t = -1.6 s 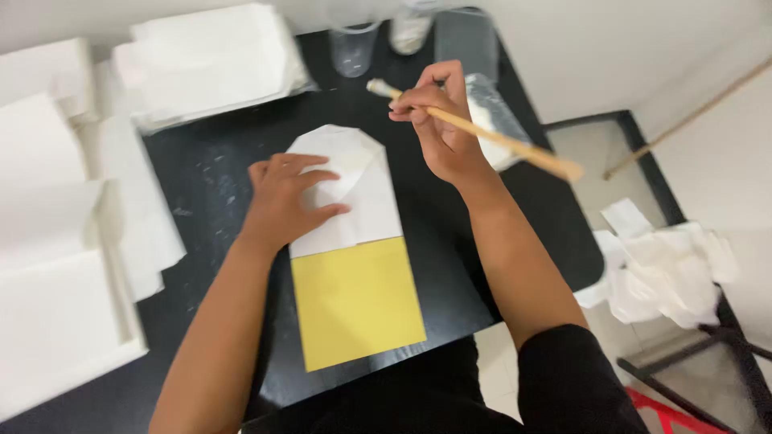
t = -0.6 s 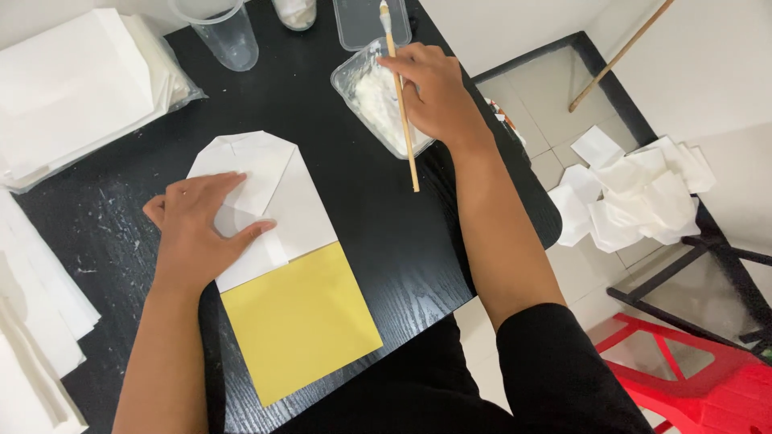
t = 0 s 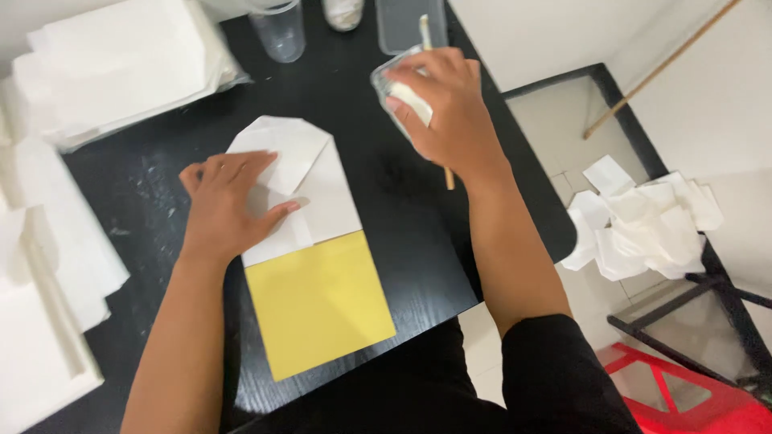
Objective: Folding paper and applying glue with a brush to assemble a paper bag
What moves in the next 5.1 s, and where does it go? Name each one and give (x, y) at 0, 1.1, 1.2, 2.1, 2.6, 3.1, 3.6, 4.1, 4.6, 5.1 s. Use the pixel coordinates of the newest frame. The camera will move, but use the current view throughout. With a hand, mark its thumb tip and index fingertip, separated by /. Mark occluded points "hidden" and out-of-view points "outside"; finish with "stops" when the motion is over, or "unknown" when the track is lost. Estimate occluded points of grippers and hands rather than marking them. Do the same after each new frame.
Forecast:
white and yellow paper bag: (305, 245) (307, 241) (307, 241) (308, 241) (307, 240) (307, 240) (308, 240) (322, 246) stops
left hand: (298, 204)/(274, 159) (277, 184)/(280, 170) (275, 175)/(275, 160) (263, 180)/(259, 183) (262, 176)/(256, 180) (263, 179)/(254, 178) (260, 177)/(248, 185) (273, 190)/(251, 153) (270, 184)/(261, 189) (273, 181)/(276, 162)
right hand: (388, 99)/(383, 78) (303, 172)/(291, 161) (302, 168)/(288, 154) (318, 170)/(310, 167) (303, 167)/(284, 147) (320, 171)/(316, 169) (312, 171)/(322, 174) (305, 182)/(284, 157) (316, 169)/(321, 171) (329, 156)/(303, 136)

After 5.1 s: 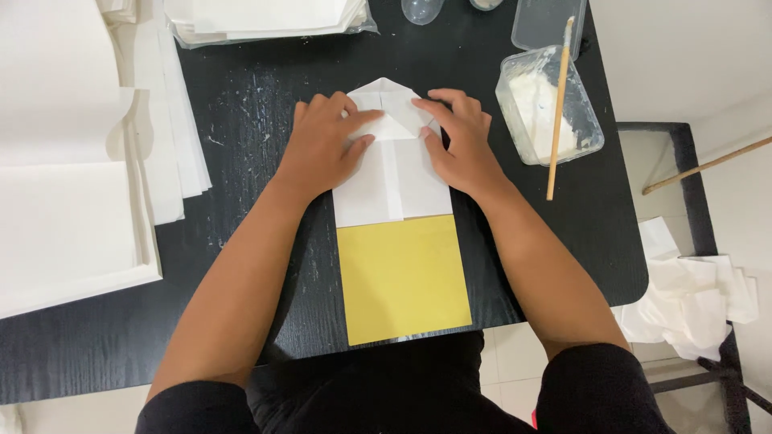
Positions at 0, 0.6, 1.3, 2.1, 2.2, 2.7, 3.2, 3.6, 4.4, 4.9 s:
left hand: (368, 139)/(378, 120) (359, 132)/(357, 121) (360, 135)/(357, 128) (370, 137)/(376, 127) (367, 140)/(366, 134) (367, 138)/(381, 119) (361, 140)/(356, 130) (372, 144)/(361, 140) (368, 140)/(356, 132) (366, 140)/(363, 130)
right hand: (429, 131)/(412, 103) (390, 148)/(377, 121) (392, 151)/(382, 135) (396, 143)/(384, 129) (403, 136)/(398, 135) (404, 140)/(395, 130) (403, 132)/(404, 123) (399, 134)/(407, 97) (452, 112)/(452, 105) (556, 98)/(585, 90)

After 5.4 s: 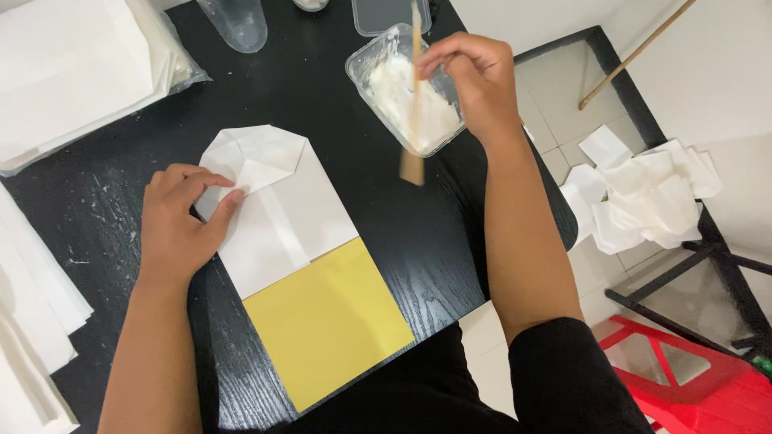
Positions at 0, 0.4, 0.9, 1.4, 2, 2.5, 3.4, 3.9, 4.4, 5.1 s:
wooden glue brush: (415, 92) (323, 63) (335, 57) (438, 40) (470, 42) (483, 37) (496, 21) (498, 18) (499, 16) (291, 73)
white and yellow paper bag: (298, 263) (298, 263) (298, 262) (299, 262) (298, 265) (297, 266) (297, 263) (306, 273) (311, 271) (317, 263)
left hand: (239, 194)/(231, 186) (238, 193)/(230, 186) (238, 192)/(228, 186) (238, 193)/(228, 188) (238, 197)/(231, 188) (239, 197)/(230, 187) (237, 180)/(223, 143) (243, 185)/(234, 153) (312, 207)/(285, 154) (316, 206)/(272, 149)
right hand: (450, 64)/(419, 63) (390, 97)/(374, 79) (366, 75)/(357, 59) (440, 40)/(431, 23) (465, 55)/(457, 37) (484, 35)/(478, 25) (520, 7)/(522, 17) (509, 9)/(507, 9) (487, 17)/(490, 15) (255, 94)/(266, 71)

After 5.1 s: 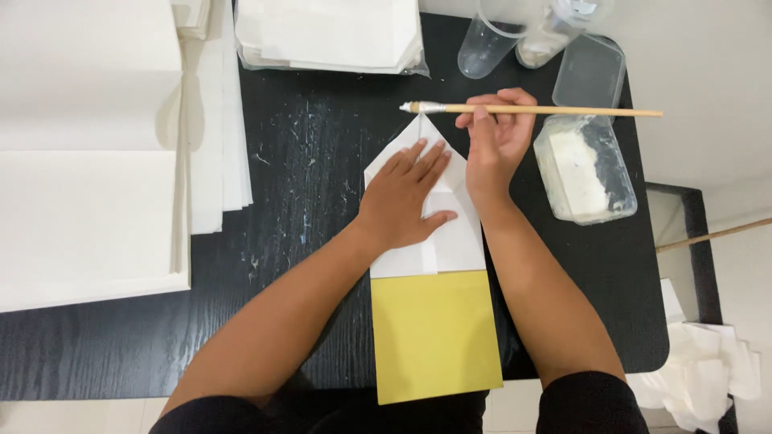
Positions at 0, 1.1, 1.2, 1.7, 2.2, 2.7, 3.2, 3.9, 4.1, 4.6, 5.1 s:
wooden glue brush: (531, 110) (529, 103) (527, 103) (512, 104) (521, 99) (536, 102) (521, 100) (527, 104) (522, 102) (521, 105) (514, 105)
right hand: (481, 109)/(503, 98) (455, 119)/(475, 101) (455, 118)/(476, 100) (440, 125)/(460, 104) (454, 116)/(472, 99) (464, 115)/(485, 97) (454, 120)/(472, 101) (460, 116)/(479, 98) (457, 112)/(473, 96) (454, 116)/(472, 100) (443, 124)/(460, 107)

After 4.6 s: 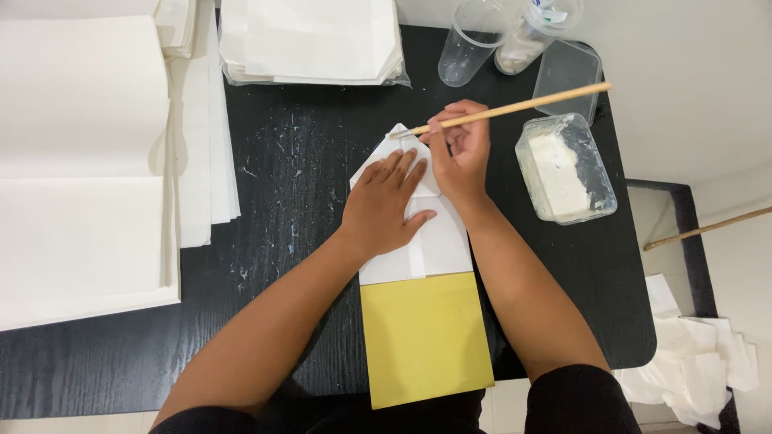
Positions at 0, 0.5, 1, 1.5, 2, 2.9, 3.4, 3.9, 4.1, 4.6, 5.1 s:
wooden glue brush: (498, 111) (491, 110) (509, 111) (505, 104) (503, 106) (518, 111) (516, 115) (511, 119) (518, 121) (508, 127) (519, 128)
right hand: (435, 123)/(451, 107) (425, 131)/(439, 115) (443, 119)/(461, 104) (450, 114)/(464, 104) (449, 110)/(465, 107) (455, 114)/(473, 106) (452, 117)/(469, 107) (445, 121)/(461, 113) (450, 121)/(465, 112) (442, 129)/(455, 119) (449, 133)/(462, 125)

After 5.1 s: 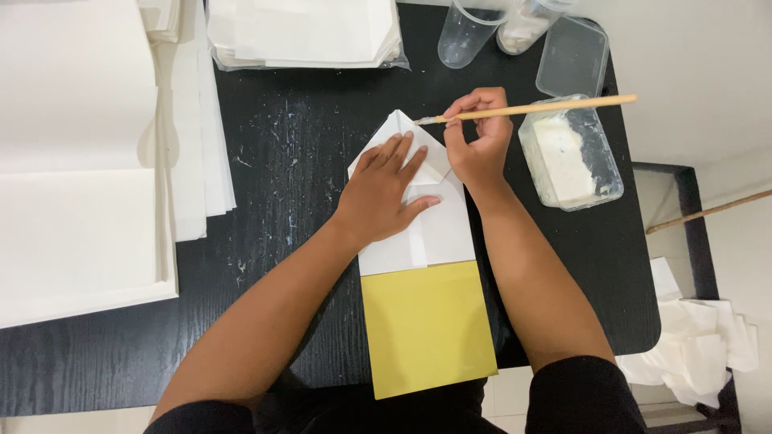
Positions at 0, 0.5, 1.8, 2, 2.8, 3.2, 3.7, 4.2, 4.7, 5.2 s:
wooden glue brush: (525, 110) (531, 107) (544, 101) (495, 97) (518, 100) (517, 99) (510, 103) (518, 98) (508, 99) (504, 121)
left hand: (440, 200)/(425, 150) (438, 198)/(424, 151) (429, 189)/(411, 158) (428, 190)/(411, 156) (426, 188)/(413, 153) (427, 186)/(410, 151) (428, 194)/(415, 170) (430, 195)/(414, 167) (433, 206)/(418, 163) (442, 206)/(415, 159)
right hand: (451, 116)/(465, 108) (459, 115)/(472, 107) (466, 104)/(489, 88) (424, 113)/(442, 93) (458, 92)/(474, 82) (453, 90)/(470, 86) (461, 101)/(474, 95) (453, 100)/(464, 96) (441, 104)/(451, 100) (435, 123)/(444, 114)

